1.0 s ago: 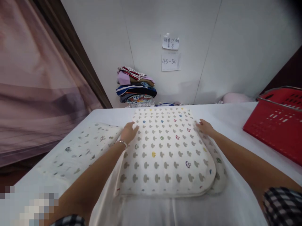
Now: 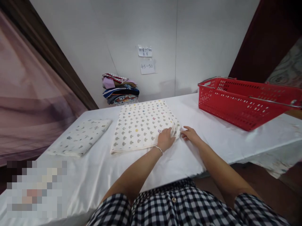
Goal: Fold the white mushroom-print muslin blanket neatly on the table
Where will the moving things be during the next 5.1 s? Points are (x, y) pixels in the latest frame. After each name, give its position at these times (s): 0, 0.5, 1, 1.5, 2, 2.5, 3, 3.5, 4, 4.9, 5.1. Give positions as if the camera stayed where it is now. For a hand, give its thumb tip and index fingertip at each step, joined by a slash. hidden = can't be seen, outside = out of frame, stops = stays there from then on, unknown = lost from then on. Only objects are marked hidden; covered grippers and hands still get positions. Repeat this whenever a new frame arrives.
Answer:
left hand: (174, 137)/(171, 129) (169, 130)/(169, 133) (174, 133)/(173, 137) (180, 136)/(177, 135) (171, 126)/(170, 127) (178, 132)/(178, 131) (178, 133)/(179, 130) (180, 132)/(179, 134) (173, 141)/(175, 138) (117, 154)/(116, 150) (115, 154)/(116, 147)
right hand: (181, 131)/(183, 127) (184, 130)/(184, 128) (179, 125)/(180, 128) (178, 129)/(180, 131) (179, 130)/(180, 131) (180, 131)/(179, 131) (180, 126)/(178, 131) (179, 126)/(179, 132) (180, 131)/(180, 132) unknown

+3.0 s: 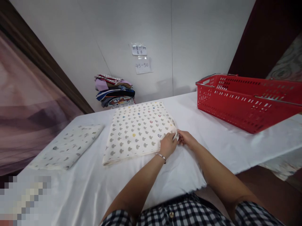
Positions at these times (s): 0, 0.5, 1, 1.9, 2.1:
left hand: (175, 139)/(176, 135) (177, 138)/(177, 140) (170, 148)/(172, 145) (107, 166)/(107, 161) (105, 166)/(106, 158)

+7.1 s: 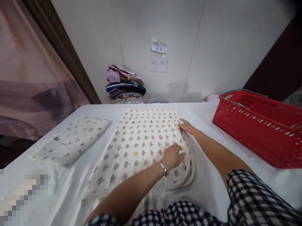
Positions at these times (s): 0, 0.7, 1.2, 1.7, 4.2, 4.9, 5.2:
white mushroom-print muslin blanket: (147, 139) (148, 140) (149, 141) (148, 140) (148, 142) (146, 146) (146, 146)
left hand: (184, 153)/(181, 150) (183, 152)/(181, 147) (189, 155)/(188, 152) (192, 151)/(190, 156) (130, 120)/(126, 116) (132, 167)/(134, 156) (135, 193)/(138, 176)
right hand: (178, 125)/(180, 119) (177, 129)/(177, 122) (180, 131)/(178, 123) (176, 126)/(178, 122) unknown

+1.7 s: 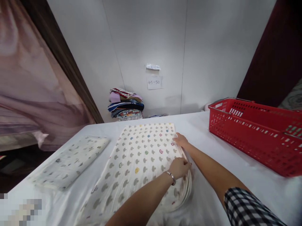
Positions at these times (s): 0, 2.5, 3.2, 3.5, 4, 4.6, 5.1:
white mushroom-print muslin blanket: (145, 156) (147, 158) (142, 162) (142, 162) (140, 163) stops
left hand: (189, 164)/(188, 170) (129, 136)/(126, 133) (129, 187)/(131, 174) (130, 217)/(134, 197) (176, 214)/(178, 199) (183, 184)/(184, 186) (184, 186)/(185, 187)

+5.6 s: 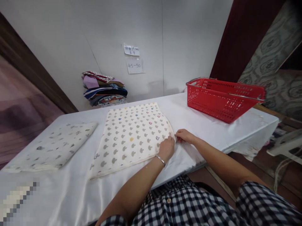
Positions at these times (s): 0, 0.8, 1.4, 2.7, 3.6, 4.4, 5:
left hand: (171, 143)/(173, 142) (172, 143)/(174, 140) (172, 146)/(175, 144) (174, 149)/(176, 145) stops
right hand: (175, 135)/(176, 137) (173, 135)/(173, 135) (168, 123)/(168, 123) (165, 120)/(165, 120) (164, 118)/(164, 117) (164, 118)/(162, 117) (166, 118)/(165, 118)

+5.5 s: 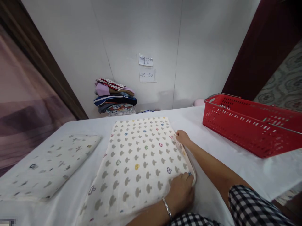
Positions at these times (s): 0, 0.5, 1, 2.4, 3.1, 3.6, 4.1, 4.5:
left hand: (191, 191)/(194, 183) (191, 192)/(194, 185) (189, 182)/(187, 179) (170, 129)/(170, 132) (170, 130)/(169, 130) (170, 129)/(168, 128) unknown
right hand: (179, 137)/(176, 136) (179, 137)/(177, 135) (176, 136)/(175, 131) (176, 137)/(175, 130) (174, 137)/(172, 129) (176, 137)/(174, 130) (179, 135)/(177, 137) (178, 138)/(177, 139)

